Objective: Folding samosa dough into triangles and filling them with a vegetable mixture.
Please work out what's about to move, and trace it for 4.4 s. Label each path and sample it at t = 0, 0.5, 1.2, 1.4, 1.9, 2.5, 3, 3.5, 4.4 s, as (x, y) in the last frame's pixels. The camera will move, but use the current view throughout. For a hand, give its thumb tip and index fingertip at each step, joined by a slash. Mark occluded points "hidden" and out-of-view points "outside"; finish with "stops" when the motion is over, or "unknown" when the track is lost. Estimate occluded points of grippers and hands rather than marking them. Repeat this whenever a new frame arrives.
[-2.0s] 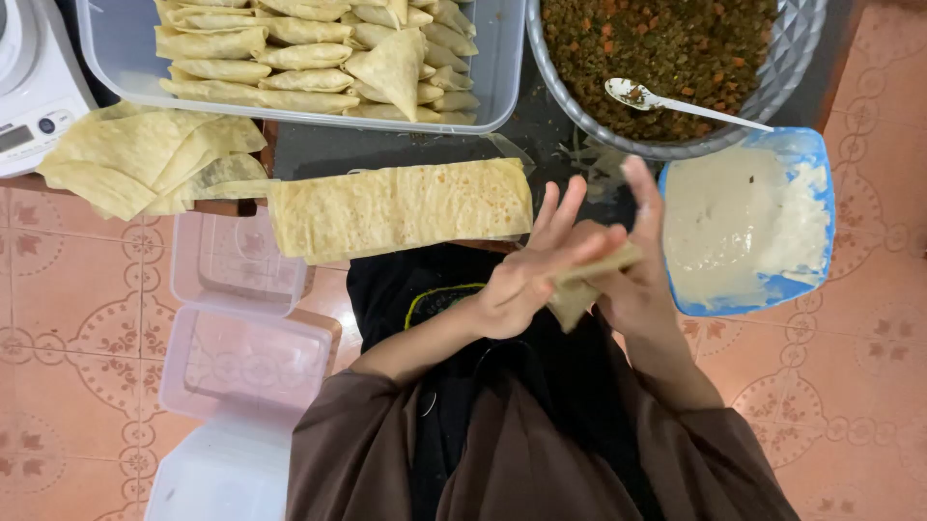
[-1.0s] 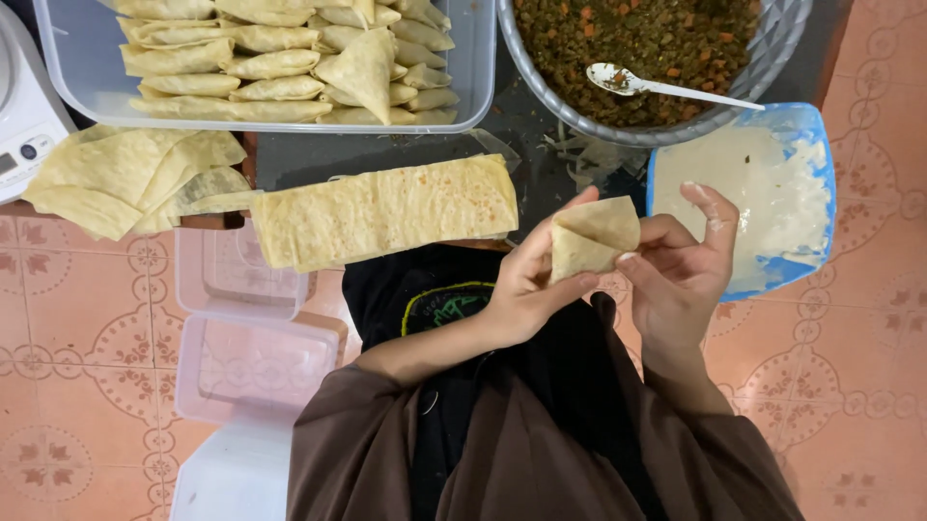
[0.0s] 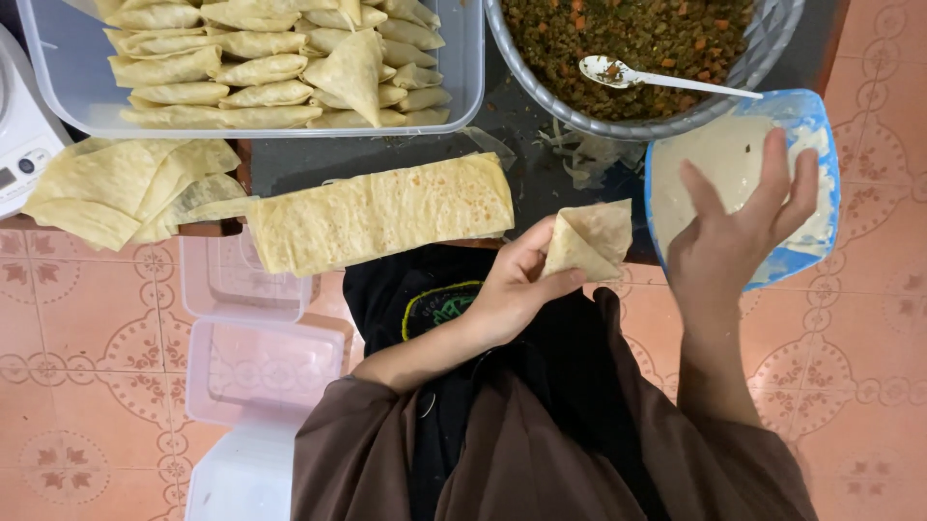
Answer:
folded triangular samosa: (585, 243) (589, 241) (530, 231) (540, 253) (345, 23) (345, 23) (345, 23) hidden hidden
left hand: (581, 277)/(592, 223) (587, 275)/(599, 223) (507, 248)/(495, 175) (519, 270)/(487, 180) (290, 250)/(255, 224) (300, 227)/(272, 228) (298, 217)/(267, 210) (294, 213)/(281, 207) (304, 188)/(286, 184)
right hand: (703, 200)/(673, 174) (656, 240)/(606, 223) (515, 288)/(523, 293) (530, 243)/(547, 180) (399, 157)/(406, 85) (412, 215)/(400, 176) (415, 214)/(403, 182) (416, 214)/(405, 185) (309, 262)/(258, 174)

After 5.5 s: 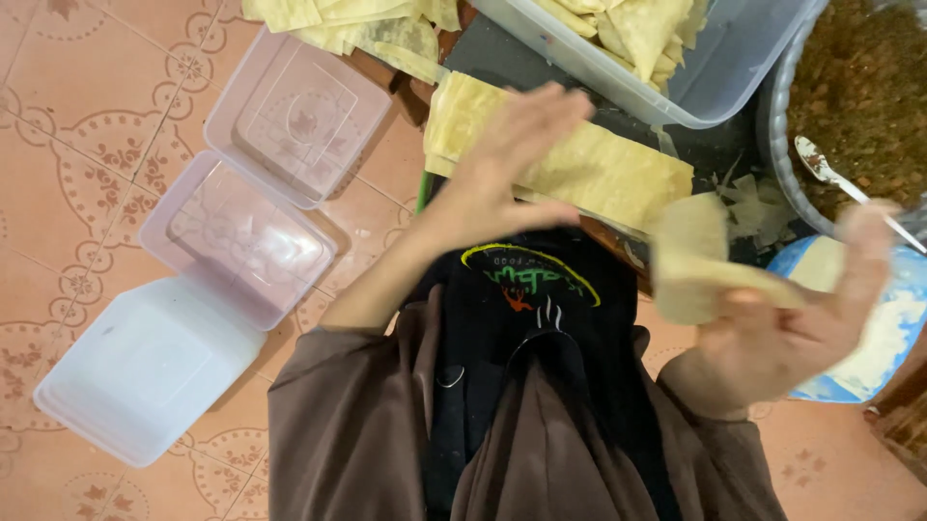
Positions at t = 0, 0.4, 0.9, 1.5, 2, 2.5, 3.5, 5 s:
pastry strip folded into a samosa: (698, 266) (622, 277) (663, 256) (646, 277) (640, 261) (653, 289) (693, 226) (741, 207)
white plastic spoon: (847, 185) (847, 185) (847, 185) (847, 185) (847, 185) (847, 185) (838, 211) (806, 163)
left hand: (568, 206)/(573, 109) (593, 265)/(624, 238) (588, 256)/(604, 225) (603, 240)/(611, 167) (606, 229)/(649, 217) (626, 269)/(657, 261) (636, 250)/(649, 179) (692, 216)/(709, 159)
right hand: (812, 295)/(850, 275) (675, 239)/(719, 203) (672, 278)/(714, 119) (627, 272)/(689, 203) (702, 303)/(763, 224) (691, 267)/(754, 245) (872, 226)/(902, 196) (842, 176)/(879, 165)

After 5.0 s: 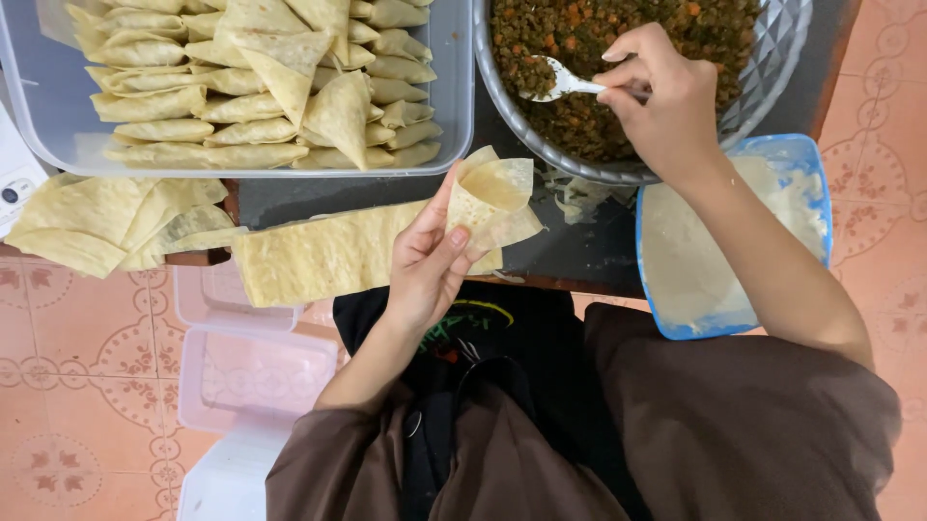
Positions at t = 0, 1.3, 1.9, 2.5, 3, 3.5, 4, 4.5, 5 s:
pastry strip folded into a samosa: (490, 203) (475, 195) (535, 187) (552, 265) (541, 253) (495, 318) (589, 283) (553, 274) (557, 285)
white plastic spoon: (582, 85) (618, 130) (628, 189) (611, 106) stops
left hand: (465, 230)/(459, 166) (461, 247)/(430, 171) (524, 233)/(510, 167) (539, 298)/(538, 232) (528, 275)/(528, 238) (499, 298)/(499, 212) (543, 308)/(556, 296) (539, 277)/(555, 282) (537, 301)/(562, 294)
right hand: (606, 85)/(617, 63) (643, 122)/(639, 96) (687, 221)/(696, 221) (568, 349)/(583, 264) (540, 314)/(607, 210) (535, 335)/(599, 293) (605, 294)/(685, 289) (723, 272)/(686, 232) (641, 276)/(619, 247)

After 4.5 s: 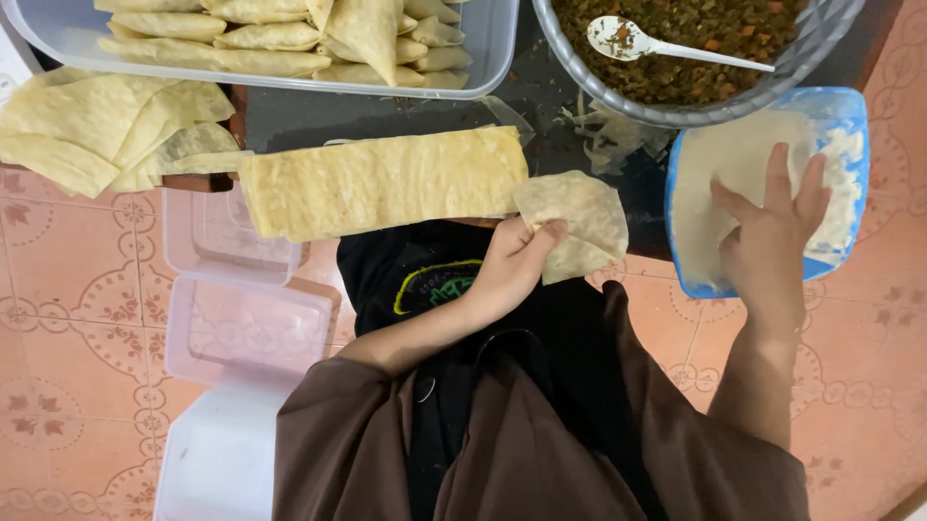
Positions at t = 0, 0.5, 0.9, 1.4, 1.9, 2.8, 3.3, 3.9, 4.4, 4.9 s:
pastry strip folded into a samosa: (574, 224) (578, 236) (578, 292) (566, 260) (538, 229) (449, 223) (388, 183) hidden hidden hidden
left hand: (560, 226)/(574, 234) (556, 251)/(582, 246) (574, 310)/(610, 273) (541, 236)/(580, 238) (541, 261)/(510, 167) (464, 245)/(419, 160) (373, 222)/(276, 158) (286, 189)/(260, 188) (291, 188)/(270, 183) (285, 197)/(265, 179)
right hand: (749, 232)/(714, 189) (674, 223)/(658, 186) (591, 277)/(610, 182) (596, 269)/(658, 199) (575, 250)/(662, 173) (458, 245)/(460, 249) (410, 165)/(401, 126) (392, 201)/(373, 155) stops

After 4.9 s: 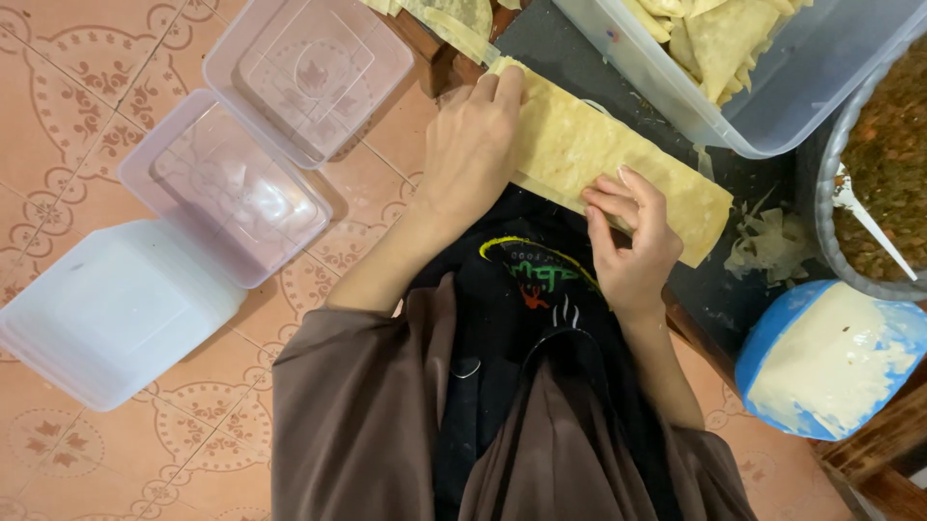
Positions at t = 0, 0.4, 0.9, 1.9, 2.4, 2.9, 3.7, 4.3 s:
thin rectangular pastry strip: (608, 161) (608, 161) (608, 161) (608, 161) (608, 161) (592, 165) (595, 152) (801, 209)
left hand: (498, 121)/(509, 95) (523, 107)/(515, 80) (520, 98)/(504, 73) (506, 161)/(489, 147) (510, 137)/(499, 124) (507, 126)/(513, 104) (537, 197)/(540, 140) (550, 222)/(567, 156)
right hand: (592, 203)/(623, 170) (591, 203)/(623, 168) (508, 163)/(560, 93) (514, 184)/(583, 99) (506, 184)/(581, 101) (566, 132)/(645, 63) (612, 142)/(718, 89) (837, 202)/(903, 175)

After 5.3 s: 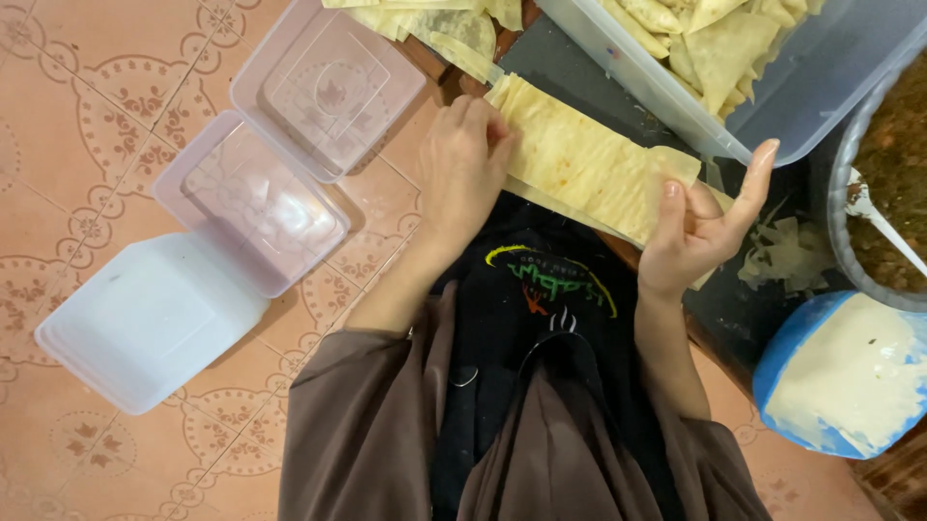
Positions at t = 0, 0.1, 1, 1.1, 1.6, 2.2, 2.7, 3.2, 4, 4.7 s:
thin rectangular pastry strip: (597, 166) (598, 161) (607, 151) (609, 149) (611, 149) (613, 148) (616, 149) (605, 138) (595, 143) (586, 139)
left hand: (514, 140)/(493, 133) (510, 133)/(498, 130) (547, 128)/(517, 103) (546, 121)/(515, 110) (537, 116)/(518, 114) (541, 110)/(520, 118) (563, 132)/(539, 110) (548, 109)/(514, 76) (512, 124)/(513, 111) (523, 119)/(508, 100)
right hand: (676, 187)/(771, 162) (675, 185)/(768, 158) (665, 167)/(739, 141) (665, 165)/(741, 140) (660, 170)/(737, 142) (661, 171)/(739, 143) (660, 169)/(741, 143) (659, 166)/(735, 131) (650, 162)/(719, 142) (651, 166)/(722, 137)

